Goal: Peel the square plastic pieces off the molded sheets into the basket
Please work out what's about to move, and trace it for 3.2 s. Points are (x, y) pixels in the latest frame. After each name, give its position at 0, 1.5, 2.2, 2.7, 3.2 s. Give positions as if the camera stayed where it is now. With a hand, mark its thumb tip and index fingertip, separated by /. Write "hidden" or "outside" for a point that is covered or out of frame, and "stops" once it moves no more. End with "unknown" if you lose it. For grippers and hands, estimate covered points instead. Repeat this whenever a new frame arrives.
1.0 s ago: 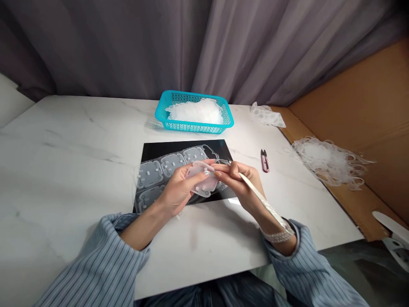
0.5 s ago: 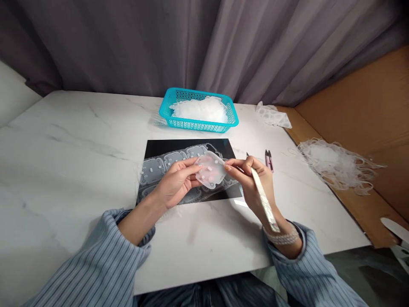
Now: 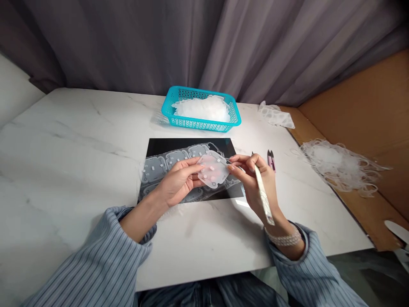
white-handled craft knife: (263, 192) (227, 107) (229, 145) (209, 151) (203, 152)
left hand: (206, 166)/(214, 159) (185, 154)/(194, 147) (176, 151)/(177, 149) (180, 167)/(183, 156) (179, 169)/(182, 158)
right hand: (231, 167)/(251, 173) (212, 103)/(225, 107) (229, 138)/(230, 139) (186, 151)/(185, 154) (184, 154)/(183, 158)

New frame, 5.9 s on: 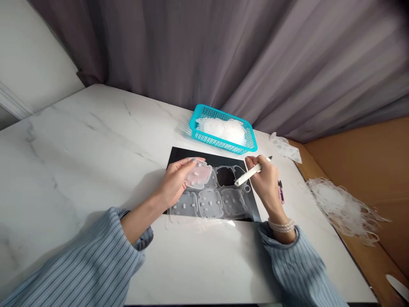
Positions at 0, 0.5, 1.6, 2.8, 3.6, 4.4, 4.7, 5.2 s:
white-handled craft knife: (251, 172) (257, 181) (261, 181) (233, 120) (248, 164) (256, 178) (260, 186) (282, 195)
square translucent plastic piece: (198, 174) (204, 172) (212, 178) hidden hidden hidden hidden hidden
square translucent plastic piece: (234, 202) (234, 202) (234, 202) (234, 202) (234, 202) (229, 191) (231, 194) (228, 192)
left hand: (198, 159)/(204, 160) (195, 161)/(209, 157) (201, 172)/(203, 152) (187, 165)/(194, 159) (185, 163)/(187, 165) (173, 178)/(181, 171) (172, 177)/(180, 173) (179, 172)/(186, 164)
right hand: (244, 160)/(253, 170) (218, 167)/(236, 172) (224, 170)/(243, 173) (235, 123)/(238, 127) (246, 159)/(249, 162) (238, 185)/(249, 184) (245, 184)/(256, 184) (274, 181)/(272, 185)

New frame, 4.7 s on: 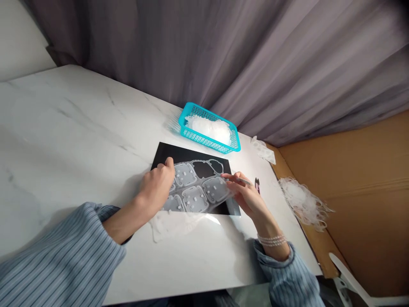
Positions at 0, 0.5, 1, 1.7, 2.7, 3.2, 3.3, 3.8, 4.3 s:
white-handled craft knife: (242, 182) (259, 190) (240, 199) (232, 212) (232, 210) (229, 213) (232, 223) (215, 226) (303, 204)
square translucent plastic piece: (215, 189) (212, 187) (212, 187) (212, 187) (212, 187) (212, 187) (212, 187) (212, 187) (255, 191)
left hand: (158, 172)/(167, 168) (166, 167)/(173, 159) (201, 208)/(207, 198) (201, 209)/(205, 196) (201, 209)/(206, 196) (201, 208)/(206, 196) (202, 209)/(205, 197) (201, 209)/(204, 196) (198, 210)/(206, 197)
right hand: (229, 180)/(238, 180) (253, 178)/(251, 181) (217, 191)/(214, 190) (213, 198)/(211, 202) (212, 196)/(208, 195) (211, 199)/(208, 198) (212, 202)/(209, 202) (207, 203)/(201, 189) (275, 189)/(269, 186)

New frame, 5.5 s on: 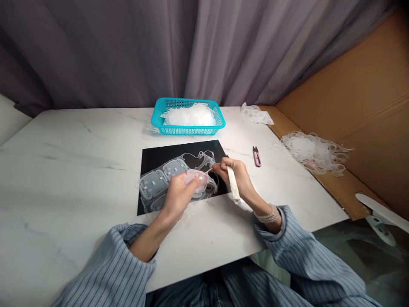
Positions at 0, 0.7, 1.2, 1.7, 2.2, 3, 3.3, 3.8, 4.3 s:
white-handled craft knife: (233, 182) (235, 192) (233, 177) (260, 200) (255, 187) (321, 156) (307, 155) (218, 163) (213, 166)
square translucent plastic piece: (196, 182) (193, 183) (202, 185) (198, 182) (199, 184) (280, 153) hidden hidden hidden
left hand: (204, 175)/(205, 174) (205, 177)/(203, 175) (219, 186)/(213, 163) (206, 176)/(208, 170) (201, 172)/(203, 170) (202, 172)/(192, 158) (180, 167)/(180, 157) (168, 164)/(170, 162) (152, 156)/(157, 154)
right hand: (215, 164)/(229, 172) (207, 177)/(226, 178) (222, 163)/(230, 170) (212, 179)/(246, 194) (212, 173)/(242, 180) (298, 144)/(313, 152) (304, 148)/(312, 152) (212, 155)/(215, 155) unknown

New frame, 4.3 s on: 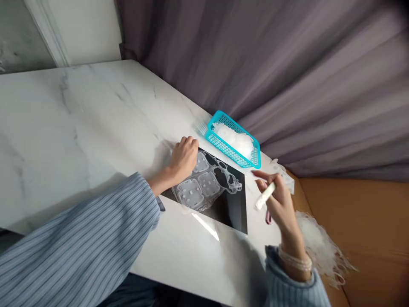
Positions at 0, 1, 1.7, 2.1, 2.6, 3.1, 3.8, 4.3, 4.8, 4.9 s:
white-handled craft knife: (238, 195) (230, 196) (201, 219) (304, 212) (290, 205) (270, 187) (273, 185) (254, 154) (217, 212) (215, 203)
translucent molded plastic sheet: (203, 177) (202, 173) (202, 173) (197, 175) (198, 169) (198, 169) (198, 169) (198, 169) (191, 177) (192, 178)
square translucent plastic piece: (208, 183) (208, 183) (208, 183) (263, 193) (251, 198) (231, 192) (229, 189) hidden hidden hidden
left hand: (196, 151)/(199, 151) (189, 199)/(200, 195) (185, 199)/(195, 193) (183, 201)/(199, 193) (201, 198)/(205, 204) (213, 188)/(220, 197) (208, 182)/(217, 182) (186, 183)/(191, 172) (185, 183)/(186, 165) (185, 183)/(186, 165)

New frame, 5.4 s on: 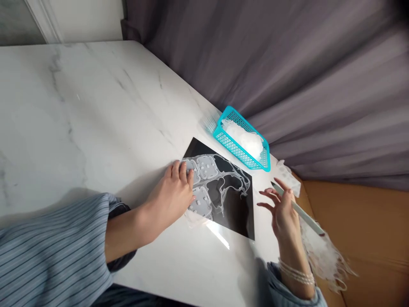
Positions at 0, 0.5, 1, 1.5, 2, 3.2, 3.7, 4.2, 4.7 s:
white-handled craft knife: (298, 209) (234, 184) (226, 188) (209, 204) (253, 180) (255, 204) (238, 190) (294, 232) (295, 233)
translucent molded plastic sheet: (208, 183) (206, 178) (206, 178) (206, 178) (207, 185) (220, 191) (207, 188) (230, 187) (230, 187)
square translucent plastic piece: (206, 167) (206, 167) (206, 167) (206, 167) (214, 165) (197, 184) (186, 162) (205, 180) (208, 183)
left hand: (191, 192)/(191, 168) (193, 197)/(196, 177) (190, 198)/(196, 178) (187, 198)/(193, 175) (186, 193)/(195, 173) (221, 185)/(216, 189) (214, 156)/(209, 156) (231, 168)/(237, 169) (234, 172)/(239, 172)
right hand: (285, 186)/(273, 179) (207, 173)/(201, 170) (205, 174)/(198, 174) (198, 181)/(191, 169) (239, 170)/(233, 165) (223, 174)/(240, 189) (236, 174)/(243, 185) (243, 182)/(263, 199) (244, 181)/(263, 198)

